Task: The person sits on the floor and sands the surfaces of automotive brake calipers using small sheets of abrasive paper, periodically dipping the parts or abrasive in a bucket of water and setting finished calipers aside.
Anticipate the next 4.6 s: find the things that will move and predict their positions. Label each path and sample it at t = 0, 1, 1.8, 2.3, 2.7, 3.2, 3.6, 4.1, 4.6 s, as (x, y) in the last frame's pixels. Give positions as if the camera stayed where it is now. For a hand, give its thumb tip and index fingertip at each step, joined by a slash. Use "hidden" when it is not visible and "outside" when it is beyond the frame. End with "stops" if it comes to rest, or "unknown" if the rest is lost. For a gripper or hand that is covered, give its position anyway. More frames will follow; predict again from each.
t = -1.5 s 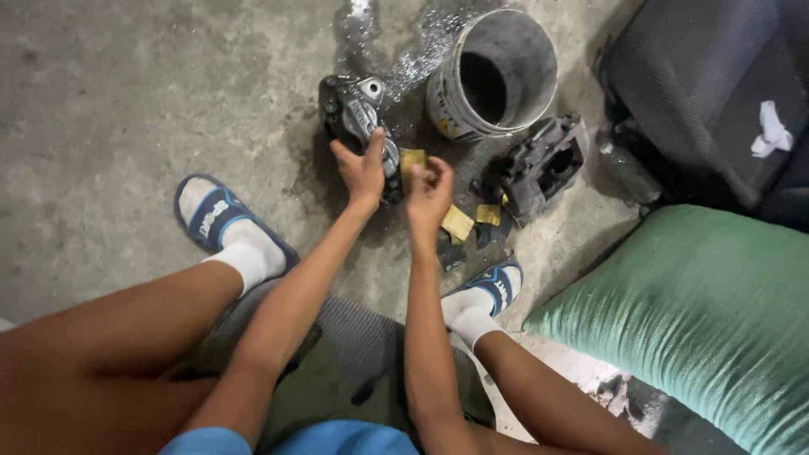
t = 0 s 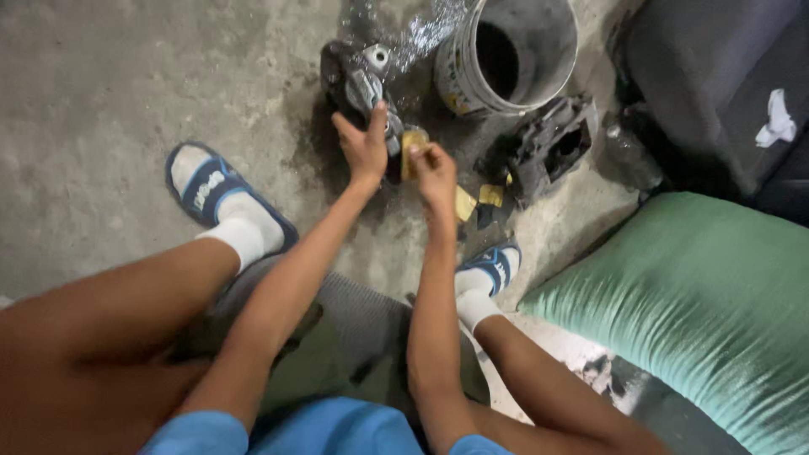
small yellow sandpaper piece: (413, 149) (412, 136) (407, 122) (404, 139) (431, 138) (418, 136) (416, 137) (425, 139) (432, 141)
right hand: (420, 148)/(418, 152) (407, 132)/(417, 122) (408, 122)/(409, 125) (413, 122)/(410, 123) (432, 144)/(430, 139) (420, 130)/(418, 134) (407, 140)/(414, 138) (408, 142)/(413, 124) (424, 148)/(438, 125)

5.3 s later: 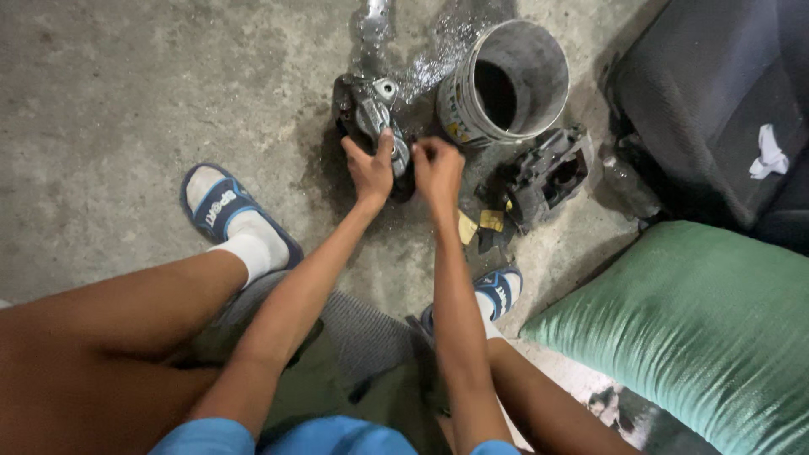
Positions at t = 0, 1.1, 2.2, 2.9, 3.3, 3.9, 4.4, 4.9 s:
left hand: (387, 134)/(359, 137) (385, 132)/(347, 131) (388, 130)/(357, 129) (383, 128)/(354, 131) (390, 123)/(356, 125) (387, 123)/(360, 130) (392, 122)/(364, 129) (394, 118)/(357, 117)

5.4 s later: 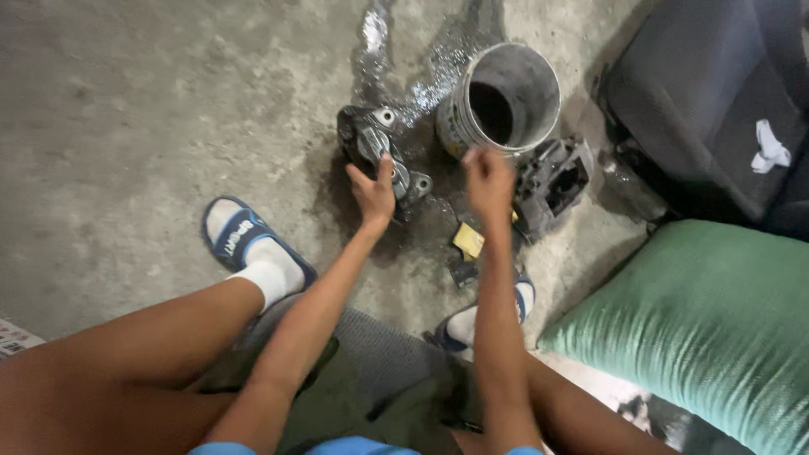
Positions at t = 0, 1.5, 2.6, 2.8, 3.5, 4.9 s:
small yellow sandpaper piece: hidden (439, 185) (433, 204) (429, 170) hidden (427, 178)
left hand: (387, 157)/(354, 161) (398, 161)/(367, 165) (398, 152)/(362, 157) (399, 149)/(361, 156) (399, 138)/(361, 145) (397, 132)/(358, 143)
right hand: (469, 156)/(472, 155) (435, 183)/(438, 176) (426, 204)/(433, 196) (426, 170)/(431, 170) (426, 175)/(431, 173) (420, 169)/(426, 170)

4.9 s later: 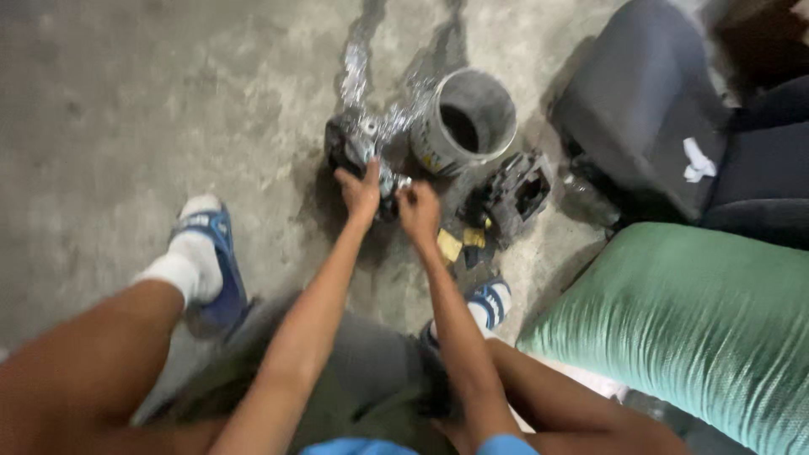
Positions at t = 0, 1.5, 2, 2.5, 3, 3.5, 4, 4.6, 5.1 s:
small yellow sandpaper piece: (406, 192) (399, 209) (406, 185) (403, 208) (395, 184) (387, 161) (392, 164) (385, 157) (385, 164)
left hand: (377, 150)/(341, 162) (372, 166)/(337, 174) (377, 165)/(348, 171) (372, 167)/(333, 172) (370, 167)/(344, 173) (373, 172)/(346, 178) (380, 173)/(344, 179) (381, 173)/(352, 180) (380, 173)/(354, 179)
right hand: (399, 184)/(404, 186) (397, 200)/(401, 202) (403, 194)/(407, 196) (398, 195)/(401, 200) (396, 181)/(399, 180) (386, 162)/(388, 158) (390, 161)/(397, 162) (386, 165)/(389, 161) (388, 170)/(389, 164)

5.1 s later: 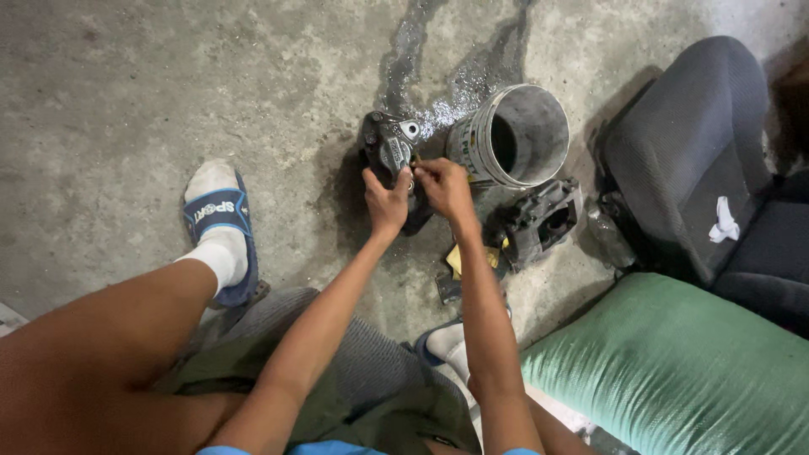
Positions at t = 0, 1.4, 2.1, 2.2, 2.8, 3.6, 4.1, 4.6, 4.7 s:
wet metal brake caliper: (396, 164) (384, 166) (379, 170) (375, 170) (363, 176) (376, 173) (385, 165) (400, 163) (400, 162)
small yellow sandpaper piece: (416, 162) (404, 165) (407, 172) (406, 180) (380, 157) (393, 151) (416, 207) (435, 182) (432, 201)
left hand: (409, 170)/(379, 168) (393, 167)/(355, 163) (383, 171)/(351, 167) (378, 173)/(347, 170) (363, 181)/(353, 174) (378, 176)/(354, 170) (394, 168)/(356, 166) (412, 164)/(376, 163) (414, 163)/(376, 161)
right hand: (418, 169)/(420, 162) (410, 172)/(407, 163) (411, 180)/(409, 171) (408, 187)/(404, 178) (392, 172)/(390, 165) (401, 165)/(404, 160) (415, 213)/(416, 212) (432, 195)/(434, 201) (433, 199)/(436, 201)

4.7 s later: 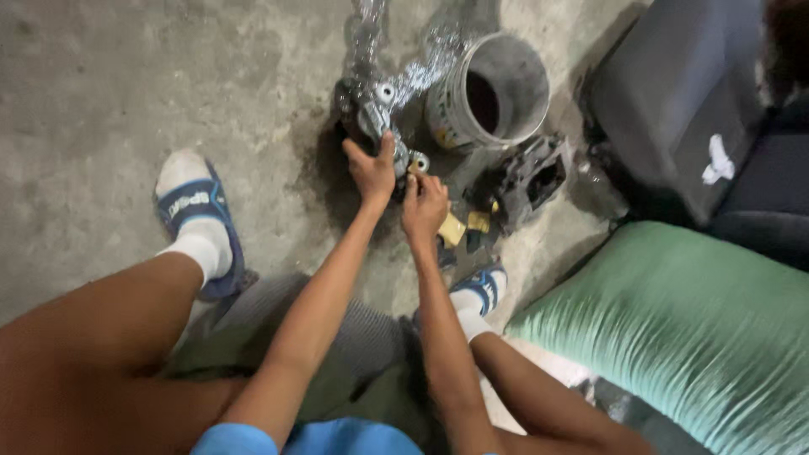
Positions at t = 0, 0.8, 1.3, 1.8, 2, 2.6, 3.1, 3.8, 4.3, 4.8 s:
small yellow sandpaper piece: (415, 171) (422, 157) (410, 162) (413, 163) (414, 158) (415, 144) (422, 145) (426, 139) (444, 154) (498, 98)
left hand: (392, 132)/(353, 135) (397, 128)/(365, 136) (383, 126)/(343, 124) (384, 126)/(354, 131) (384, 122)/(340, 123) (388, 125)/(343, 127) (392, 125)/(355, 127) (391, 125)/(352, 128) (394, 126)/(354, 129) (385, 148)/(343, 148)
right hand: (415, 168)/(419, 171) (420, 160)/(422, 155) (409, 168)/(410, 162) (409, 167)/(412, 167) (411, 166)/(413, 165) (414, 160)/(415, 157) (419, 157)/(423, 154) (423, 154)/(427, 153) (439, 157)/(443, 152) (490, 102)/(489, 94)

